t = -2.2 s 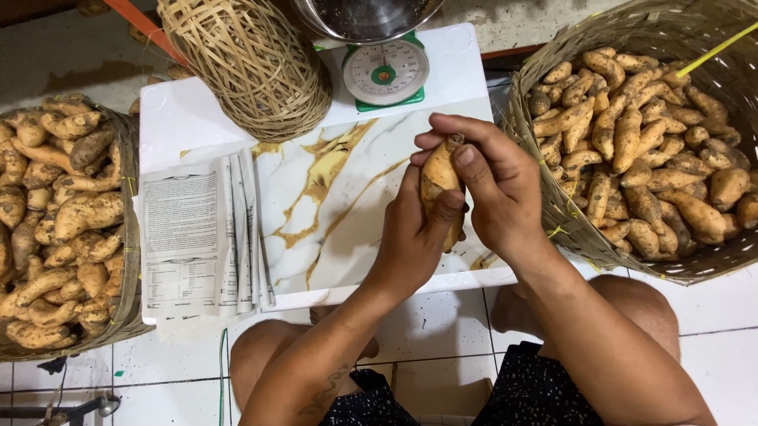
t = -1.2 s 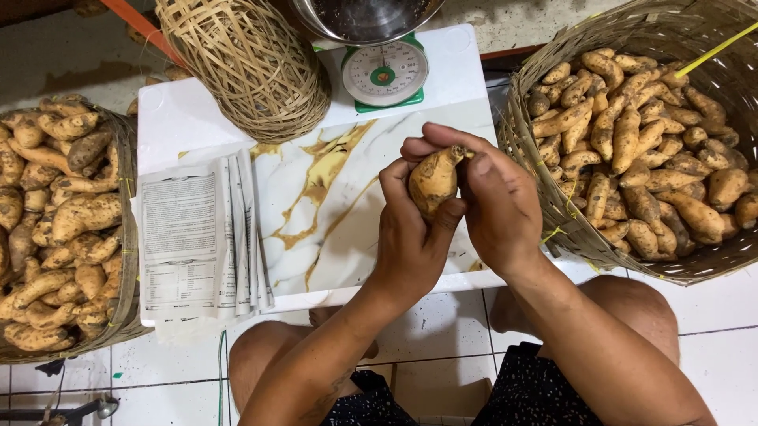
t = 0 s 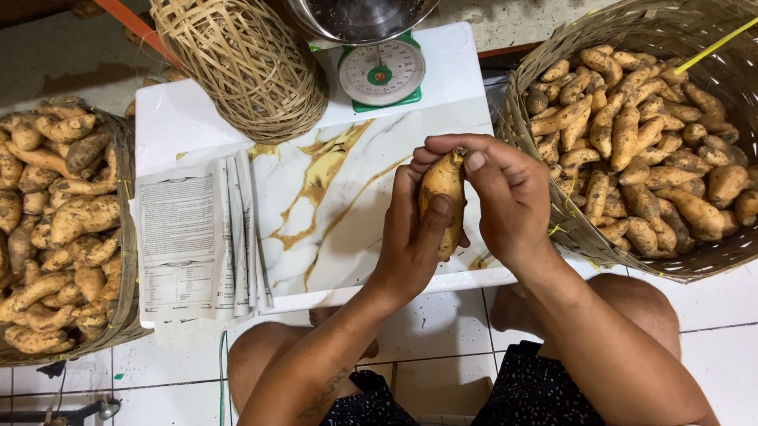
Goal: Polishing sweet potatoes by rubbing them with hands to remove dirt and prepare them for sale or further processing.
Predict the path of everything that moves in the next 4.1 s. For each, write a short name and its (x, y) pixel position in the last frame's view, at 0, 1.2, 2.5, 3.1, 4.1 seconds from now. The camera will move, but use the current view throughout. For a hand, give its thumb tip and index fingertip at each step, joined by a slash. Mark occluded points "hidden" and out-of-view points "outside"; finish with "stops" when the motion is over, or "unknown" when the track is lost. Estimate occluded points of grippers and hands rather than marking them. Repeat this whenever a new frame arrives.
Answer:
tapered tan sweet potato: (442, 199) (434, 183) (443, 192) (428, 186) (419, 193)
left hand: (442, 197)/(444, 166) (438, 193)/(430, 176) (450, 205)/(444, 181) (437, 200)/(423, 165) (434, 217)/(418, 170)
right hand: (472, 162)/(436, 142) (460, 156)/(424, 146) (510, 145)/(435, 139) (454, 164)/(452, 133) (470, 170)/(474, 176)

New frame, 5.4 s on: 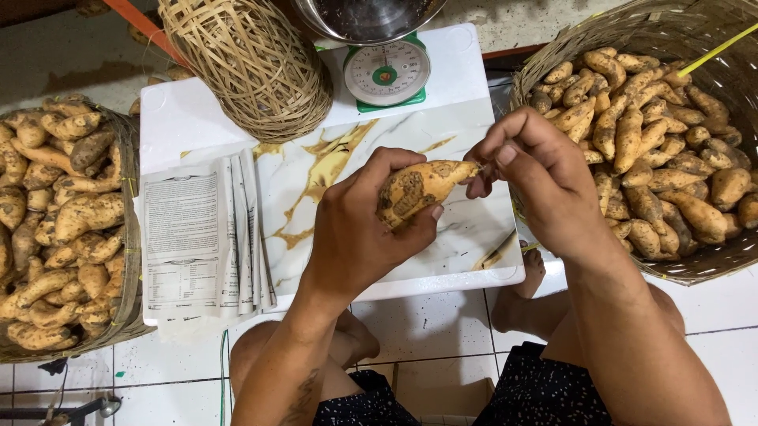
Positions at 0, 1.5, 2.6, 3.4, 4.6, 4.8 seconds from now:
tapered tan sweet potato: (420, 189) (423, 210) (420, 176) (427, 195) (426, 203) (426, 206)
left hand: (434, 216)/(420, 165) (429, 246)/(431, 187) (429, 197)/(413, 155) (437, 224)/(434, 174) (436, 219)/(437, 182) (438, 219)/(438, 180)
right hand: (500, 154)/(490, 159) (490, 203)/(492, 202) (484, 179)/(477, 158) (488, 185)/(489, 184) (491, 192)/(482, 203) (489, 190)/(479, 198)

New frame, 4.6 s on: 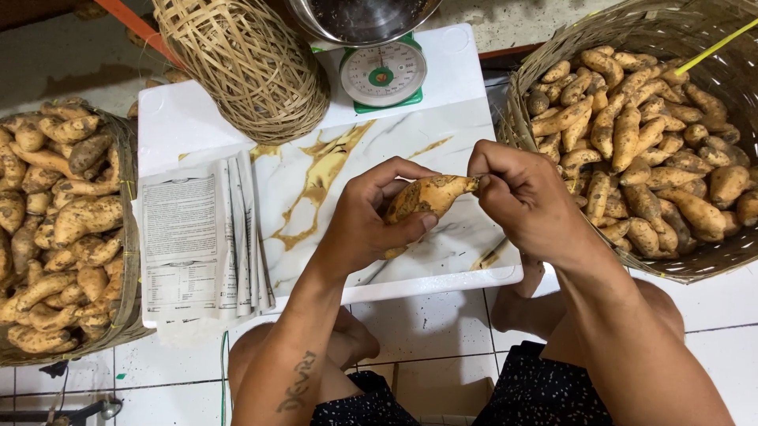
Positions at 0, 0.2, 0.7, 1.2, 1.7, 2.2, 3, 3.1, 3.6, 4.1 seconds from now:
tapered tan sweet potato: (423, 204) (422, 207) (429, 216) (423, 198) (443, 202) (444, 191) (416, 171) (411, 166) (443, 164) (400, 163)
left hand: (433, 220)/(433, 183) (435, 220)/(434, 181) (427, 206)/(449, 187) (411, 182)/(449, 157) (440, 202)/(450, 179) (437, 181)/(457, 157) (396, 160)/(422, 160) (387, 155)/(402, 149) (444, 177)/(422, 149) (420, 162)/(368, 114)
right hand: (487, 192)/(478, 203) (485, 190)/(475, 199) (498, 185)/(485, 190) (449, 176)/(443, 135) (506, 123)/(460, 173) (451, 150)/(441, 114) (426, 193)/(439, 130) (412, 199)/(424, 128) (478, 131)/(467, 120) (410, 200)/(417, 146)

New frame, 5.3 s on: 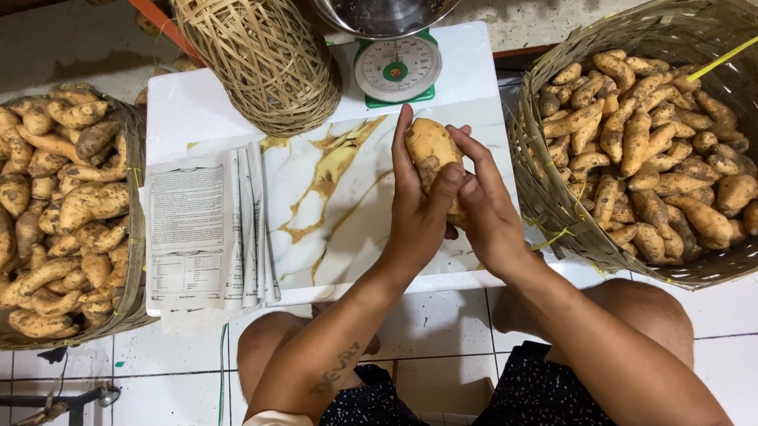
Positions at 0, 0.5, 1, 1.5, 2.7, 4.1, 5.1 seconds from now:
tapered tan sweet potato: (436, 163) (392, 163) (428, 177) (429, 179) (464, 185) (455, 186) (456, 185)
left hand: (457, 165)/(401, 109) (359, 139)/(399, 144) (404, 159)/(425, 146) (405, 158)/(424, 147) (462, 198)/(458, 153) (440, 169)/(449, 157) (452, 165)/(458, 135)
right hand: (465, 180)/(451, 127) (407, 240)/(415, 174) (445, 197)/(440, 126) (432, 202)/(441, 179) (468, 147)/(456, 155) (465, 145)/(439, 149) (472, 151)/(432, 123)

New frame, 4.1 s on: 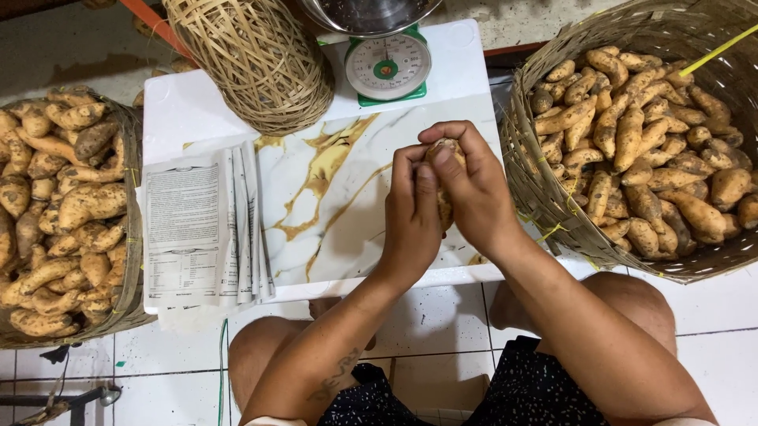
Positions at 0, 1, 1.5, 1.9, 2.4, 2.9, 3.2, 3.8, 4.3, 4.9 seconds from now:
tapered tan sweet potato: (443, 182) (443, 181) (442, 182) (422, 152) (415, 171) (426, 192) (438, 175) (427, 193) (415, 182) (420, 183)
left hand: (427, 167)/(437, 155) (438, 161)/(445, 133) (434, 164)/(443, 138) (400, 159)/(391, 122) (390, 142)/(408, 105) (386, 133)/(419, 137) (454, 163)/(422, 110) (404, 135)/(416, 141) (368, 126)/(414, 141) (400, 141)/(419, 150)
right hand: (450, 142)/(426, 147) (456, 147)/(418, 121) (462, 142)/(423, 137) (434, 175)/(441, 113) (426, 200)/(430, 141) (448, 179)/(421, 147) (465, 161)/(437, 179) (455, 169)/(409, 193) (442, 186)/(425, 165) (422, 208)/(437, 166)

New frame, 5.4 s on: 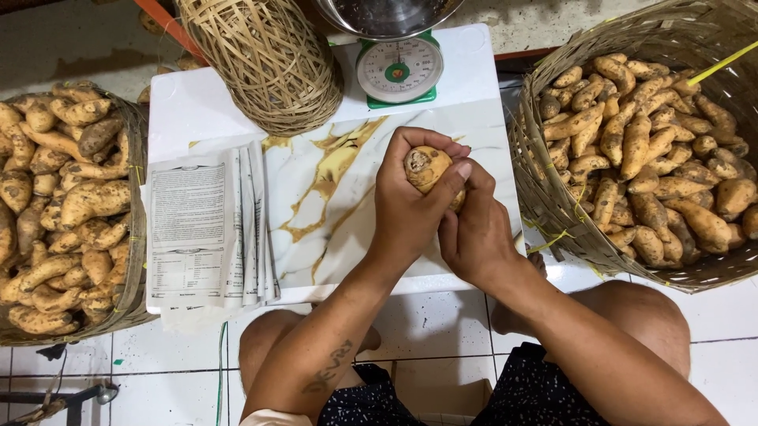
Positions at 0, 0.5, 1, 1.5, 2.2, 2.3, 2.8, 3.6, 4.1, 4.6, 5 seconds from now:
tapered tan sweet potato: (432, 174) (432, 174) (430, 170) (434, 169) (443, 170) (443, 170) (447, 176) (443, 168) (452, 179) (446, 173) (425, 180)
left hand: (469, 165)/(445, 147) (420, 155)/(425, 133) (409, 152)/(429, 133) (436, 152)/(422, 124) (479, 191)/(443, 133) (483, 194)/(445, 135) (491, 215)/(449, 140) (475, 194)/(457, 134) (486, 214)/(469, 146) (460, 190)/(464, 137) (396, 149)/(436, 118)
right hand: (437, 209)/(457, 167) (432, 203)/(454, 163) (422, 197)/(451, 163) (433, 190)/(456, 165) (468, 156)/(467, 143) (471, 158)/(472, 147) (480, 163)/(484, 154) (474, 158)/(476, 148) (486, 164)/(488, 154) (471, 162)/(479, 152) (438, 185)/(441, 143)

